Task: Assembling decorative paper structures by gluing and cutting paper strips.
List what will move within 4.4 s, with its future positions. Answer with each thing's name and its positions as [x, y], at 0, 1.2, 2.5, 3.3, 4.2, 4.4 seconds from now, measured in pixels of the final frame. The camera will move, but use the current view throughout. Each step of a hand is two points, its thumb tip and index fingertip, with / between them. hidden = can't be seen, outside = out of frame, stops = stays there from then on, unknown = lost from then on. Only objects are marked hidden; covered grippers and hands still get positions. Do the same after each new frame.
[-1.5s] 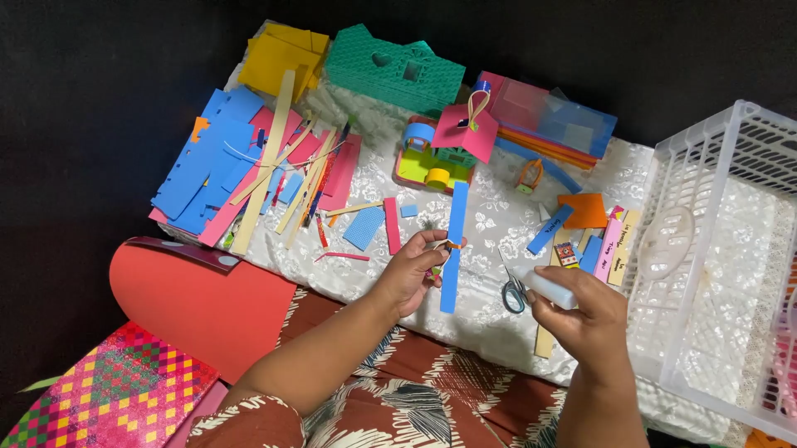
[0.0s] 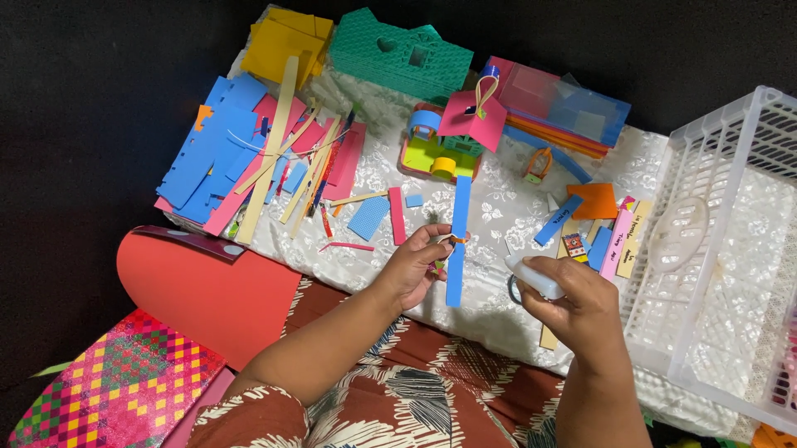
small white glue bottle: [536, 279] [548, 217] [509, 225] stops
left hand: [450, 247]/[448, 228] [437, 229]/[448, 222] [432, 236]/[425, 235] [445, 240]/[434, 241] [447, 245]/[438, 246] [448, 244]/[439, 246]
right hand: [521, 281]/[524, 263] [536, 225]/[551, 201] [569, 239]/[595, 221] [457, 239]/[461, 236] [462, 243]/[460, 242] [462, 245]/[459, 243]

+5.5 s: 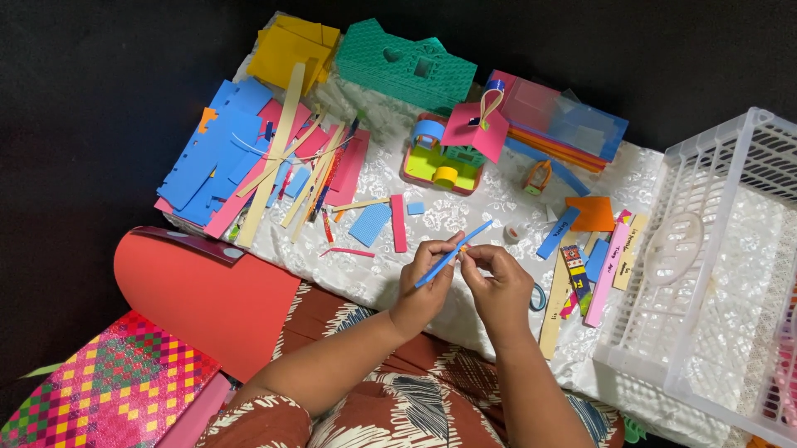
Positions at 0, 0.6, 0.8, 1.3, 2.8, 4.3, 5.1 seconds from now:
long blue strip with miniature swing: [453, 254] [451, 254] [447, 253] [452, 254] [451, 266] [451, 269] [462, 232]
left hand: [454, 255]/[455, 249] [453, 257]/[455, 247] [451, 258]/[454, 248] [454, 259]/[451, 246] [458, 272]/[454, 255] [461, 280]/[457, 265] [469, 248]/[466, 232]
right hand: [468, 256]/[471, 255] [463, 255]/[466, 252] [462, 255]/[464, 252] [461, 268]/[468, 259] [462, 283]/[468, 277] [463, 285]/[469, 281] [483, 265]/[485, 255]

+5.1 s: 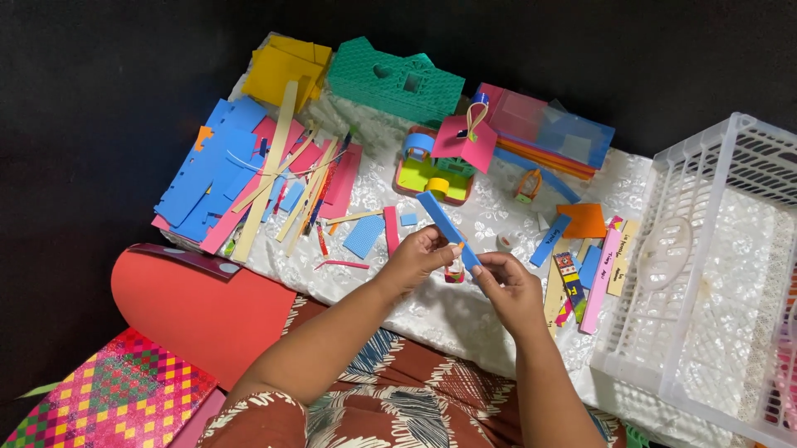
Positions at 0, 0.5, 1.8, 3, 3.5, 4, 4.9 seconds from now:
long blue strip with miniature swing: [455, 238] [472, 233] [464, 231] [460, 235] [450, 248] [458, 266] [469, 268]
left hand: [461, 253]/[459, 237] [477, 257]/[472, 217] [448, 230]/[451, 228] [440, 237]/[440, 233] [458, 267]/[454, 243] [462, 274]/[466, 253] [455, 278]/[461, 260]
right hand: [476, 270]/[478, 259] [496, 251]/[503, 249] [484, 255]/[488, 252] [481, 259]/[486, 249] [472, 264]/[471, 255] [470, 271]/[476, 259] [471, 275]/[475, 264]

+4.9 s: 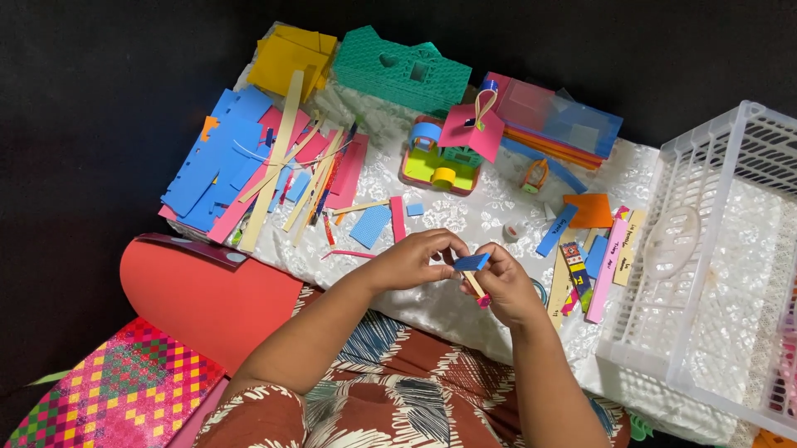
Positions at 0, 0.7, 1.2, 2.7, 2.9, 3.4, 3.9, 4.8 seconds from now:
long blue strip with miniature swing: [471, 265] [465, 249] [462, 247] [459, 238] [463, 238] [461, 225] [458, 204] [451, 217]
left hand: [457, 275]/[462, 257] [453, 269]/[454, 250] [456, 269]/[458, 251] [443, 248]/[438, 238] [443, 243]/[444, 234] [435, 228]/[431, 220] [386, 196]/[402, 194] [453, 229]/[446, 222]
right hand: [473, 273]/[477, 262] [465, 265]/[462, 261] [472, 257]/[467, 258] [476, 260]/[479, 247] [488, 257]/[527, 221] [496, 247]/[497, 228] [497, 235]/[493, 217] [493, 242]/[485, 225]

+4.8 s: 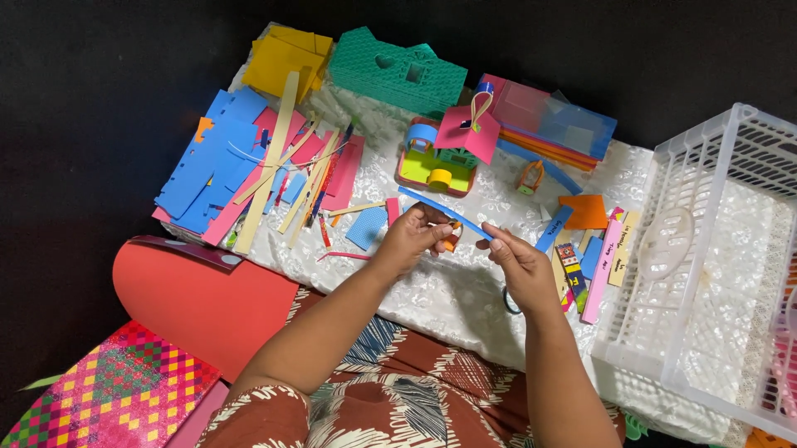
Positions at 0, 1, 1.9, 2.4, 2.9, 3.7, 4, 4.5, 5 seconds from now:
left hand: [451, 229]/[444, 222] [452, 232]/[450, 224] [434, 231]/[426, 222] [434, 238]/[444, 215] [442, 235]/[444, 213] [436, 235]/[442, 219] stops
right hand: [491, 242]/[483, 225] [499, 241]/[493, 222] [498, 240]/[504, 239] [470, 247]/[477, 224] [462, 242]/[465, 218] [467, 245]/[465, 227] [469, 247]/[465, 227] [469, 245]/[464, 223] [454, 256]/[473, 208]

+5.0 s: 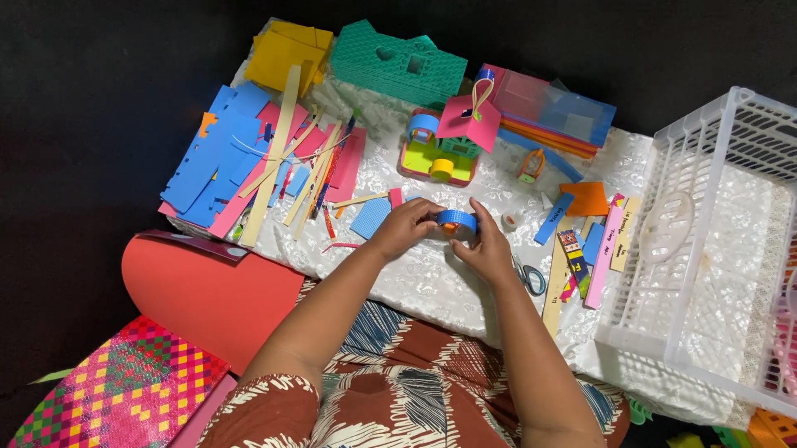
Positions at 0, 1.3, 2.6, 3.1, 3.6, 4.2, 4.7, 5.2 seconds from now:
long blue strip with miniature swing: [456, 219] [578, 170] [543, 173] [513, 191] [520, 183] stops
short blue strip with handwritten label: [554, 218] [554, 218] [554, 218] [554, 218] [554, 218] [554, 218] [571, 213] [619, 226]
left hand: [440, 228]/[443, 211] [436, 225]/[437, 222] [437, 239]/[437, 239] stops
right hand: [454, 246]/[472, 198] [607, 199]/[619, 196] [560, 207]/[566, 203] [553, 205]/[561, 200] [547, 202]/[556, 198] [554, 241]/[567, 247] [552, 235]/[566, 247] [589, 243]/[611, 243]

